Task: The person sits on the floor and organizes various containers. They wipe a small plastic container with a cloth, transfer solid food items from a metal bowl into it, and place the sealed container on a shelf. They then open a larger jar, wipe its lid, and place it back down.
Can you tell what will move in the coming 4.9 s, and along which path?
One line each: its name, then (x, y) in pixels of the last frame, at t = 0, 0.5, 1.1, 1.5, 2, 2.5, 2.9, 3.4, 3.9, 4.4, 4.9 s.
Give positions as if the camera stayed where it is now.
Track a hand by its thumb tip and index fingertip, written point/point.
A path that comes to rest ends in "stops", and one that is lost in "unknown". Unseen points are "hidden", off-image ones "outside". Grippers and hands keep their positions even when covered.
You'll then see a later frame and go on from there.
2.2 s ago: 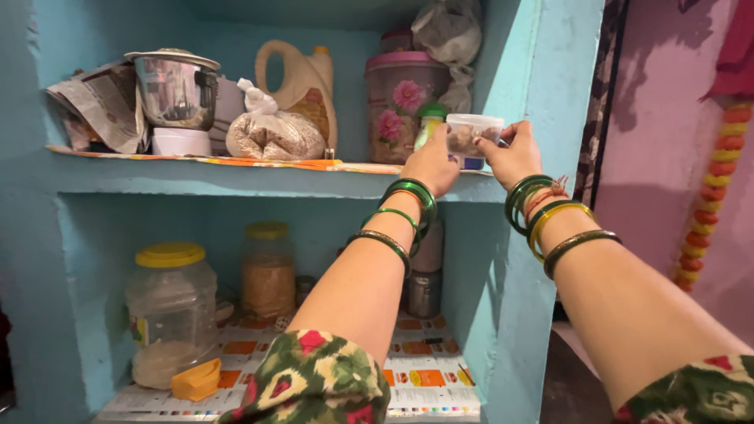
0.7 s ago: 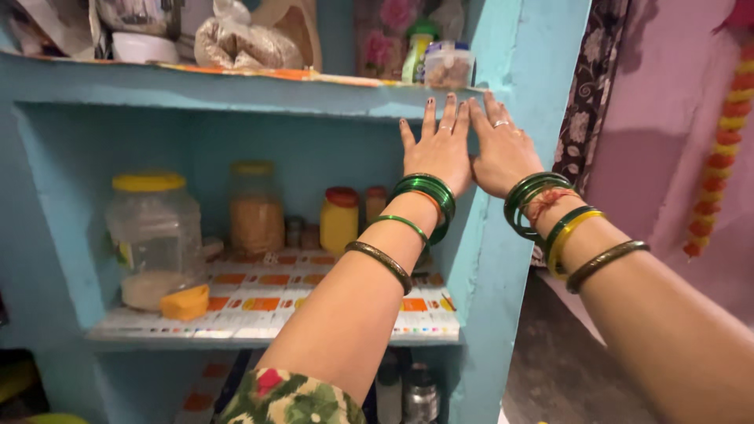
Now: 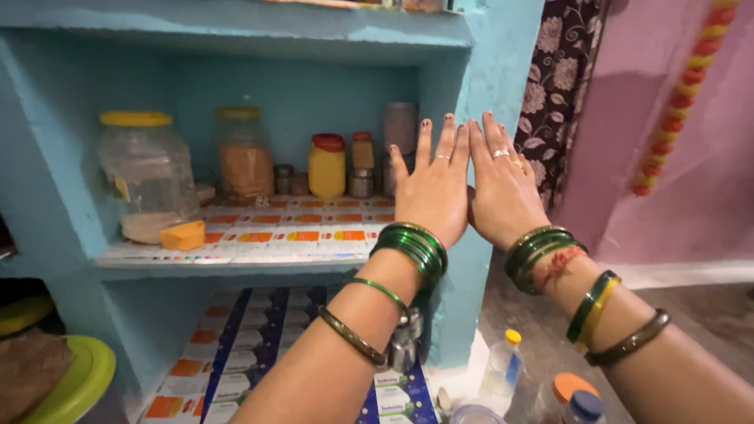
left hand: (461, 180)/(462, 124) (532, 275)/(536, 222) (655, 407)/(662, 324) outside outside outside outside outside outside outside outside
right hand: (469, 184)/(474, 122) (553, 277)/(551, 221) (679, 409)/(694, 323) outside outside outside outside outside outside outside outside

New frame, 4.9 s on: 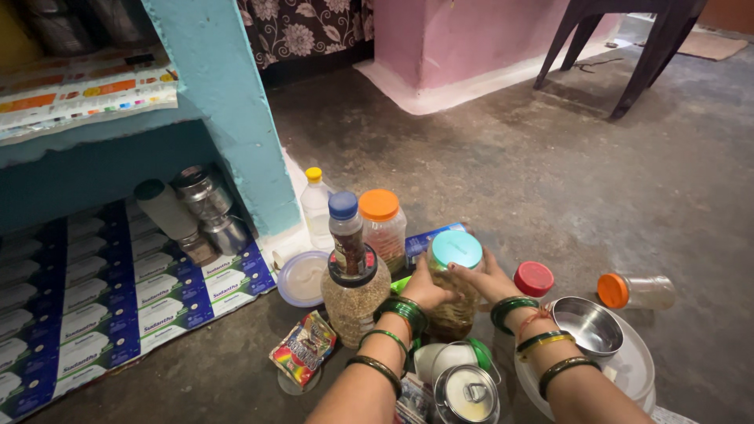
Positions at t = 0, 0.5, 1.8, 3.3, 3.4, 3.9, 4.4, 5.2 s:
large clear jar with brown food: (451, 298) (466, 294) outside outside outside outside (519, 422) (483, 402)
turquoise jar lid: (456, 250) (469, 243) (597, 397) (539, 384) (539, 383) (536, 382) (529, 379) (473, 353)
small steel can with wire handle: (465, 397) (465, 397) (465, 397) (448, 379) (446, 374) (448, 307) (451, 300) (444, 313)
left hand: (462, 297)/(423, 246) (475, 281)/(446, 231) outside/(560, 376) (459, 393)/(478, 362) (459, 386)/(478, 358) (462, 312)/(471, 293) (465, 333)/(476, 305) (502, 395)/(447, 332)
right hand: (454, 266)/(483, 250) (464, 253)/(482, 237) (588, 422)/(608, 366) outside/(522, 340) outside/(521, 340) outside/(516, 339) (509, 418)/(516, 330) (458, 368)/(479, 319)

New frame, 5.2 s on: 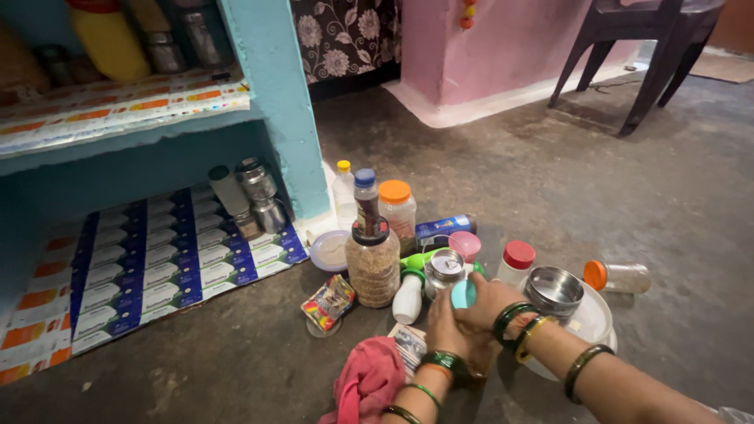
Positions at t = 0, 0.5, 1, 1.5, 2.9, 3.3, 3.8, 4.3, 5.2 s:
turquoise jar lid: (467, 296) (467, 302) (471, 301) (469, 295) (527, 310) (526, 349) (518, 352) (506, 349) (484, 378)
left hand: (490, 334)/(448, 287) (498, 330)/(455, 275) (498, 330)/(454, 282) (494, 334)/(456, 281) (494, 324)/(467, 282) (464, 301)/(460, 288) (450, 307)/(468, 286) (446, 324)/(474, 305) (465, 306)/(454, 293)
right hand: (454, 305)/(474, 274) (466, 317)/(459, 283) (461, 310)/(464, 277) (464, 316)/(465, 273) (518, 323)/(514, 284) (511, 357)/(517, 302) (514, 368)/(501, 297) (503, 368)/(501, 307) (492, 294)/(491, 304)

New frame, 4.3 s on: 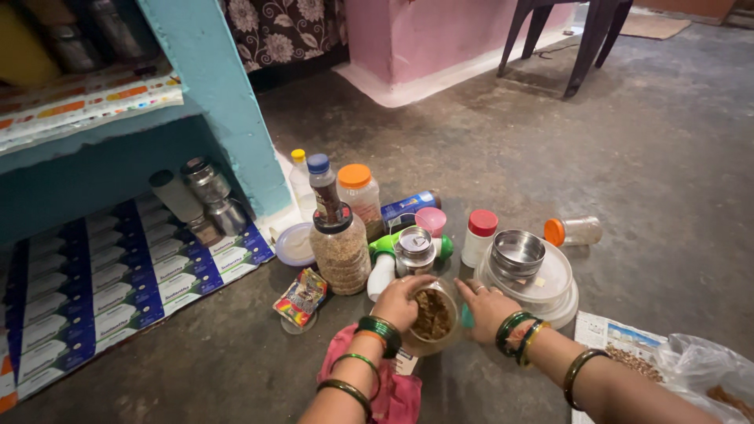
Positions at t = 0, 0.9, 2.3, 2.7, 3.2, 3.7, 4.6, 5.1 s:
turquoise jar lid: (468, 316) (445, 352) stops
left hand: (409, 301)/(434, 278) (426, 281)/(415, 270) (430, 274)/(437, 253) (448, 267)/(455, 260) (457, 272)/(464, 263) (440, 260)/(446, 256) (436, 261)/(454, 277) (457, 277)/(464, 278)
right hand: (467, 334)/(460, 277) (450, 265)/(450, 275) (468, 244)/(446, 256) (468, 246)/(430, 253) (486, 248)/(435, 253) (453, 245)/(427, 251) (434, 302)/(423, 293) (435, 311)/(429, 302)

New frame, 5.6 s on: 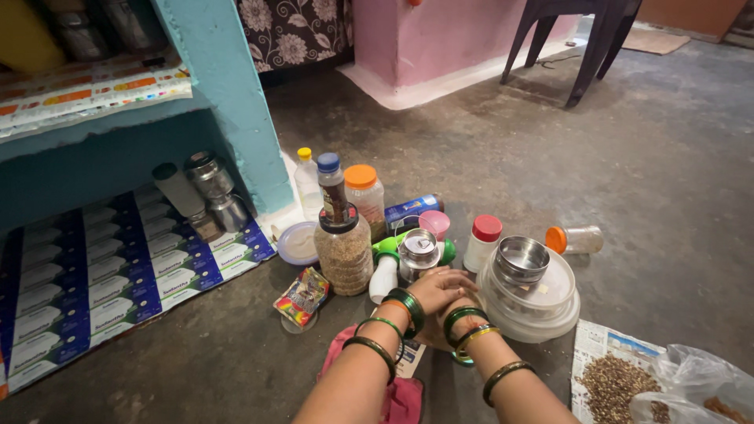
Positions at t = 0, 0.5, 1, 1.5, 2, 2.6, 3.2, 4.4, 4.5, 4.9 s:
left hand: (463, 293)/(475, 288) (463, 292)/(476, 288) (451, 290)/(465, 287) (430, 306)/(445, 299) (444, 305)/(458, 300) (456, 310)/(468, 304) (455, 308)/(469, 302) (456, 305)/(470, 292) (456, 308)/(468, 301) (455, 311)/(468, 302)
right hand: (443, 316)/(437, 308) (443, 318)/(436, 311) (447, 326)/(439, 320) (468, 292)/(451, 290) (444, 333)/(435, 325) (437, 327)/(431, 320) (442, 324)/(436, 317) (437, 328)/(432, 322) stops

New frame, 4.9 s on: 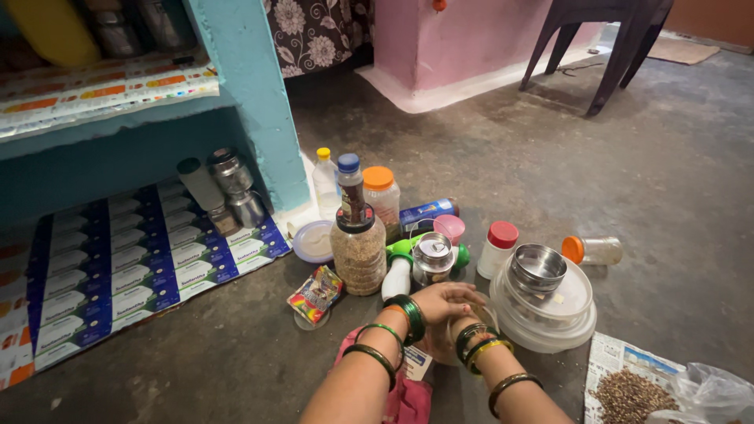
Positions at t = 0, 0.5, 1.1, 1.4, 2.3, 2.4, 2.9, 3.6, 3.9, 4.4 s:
large clear jar with brown food: (445, 336) (445, 334) (444, 335) (443, 335) (429, 323) (424, 324) (432, 344) (447, 343) (445, 345) (443, 338)
left hand: (468, 312)/(482, 304) (470, 313)/(483, 306) (468, 310)/(482, 302) (467, 313)/(481, 304) (433, 297)/(448, 286) (414, 300)/(428, 289) (426, 322)/(442, 312) (459, 317)/(473, 311) (464, 322)/(478, 313) (463, 309)/(480, 302)
right hand: (449, 330)/(444, 324) (451, 330)/(445, 324) (454, 326)/(449, 322) (452, 326)/(447, 321) (435, 327)/(427, 321) (442, 306)/(425, 299) (464, 316)/(444, 304) (449, 355)/(442, 354) (446, 341)/(444, 337) (450, 328)/(453, 320)

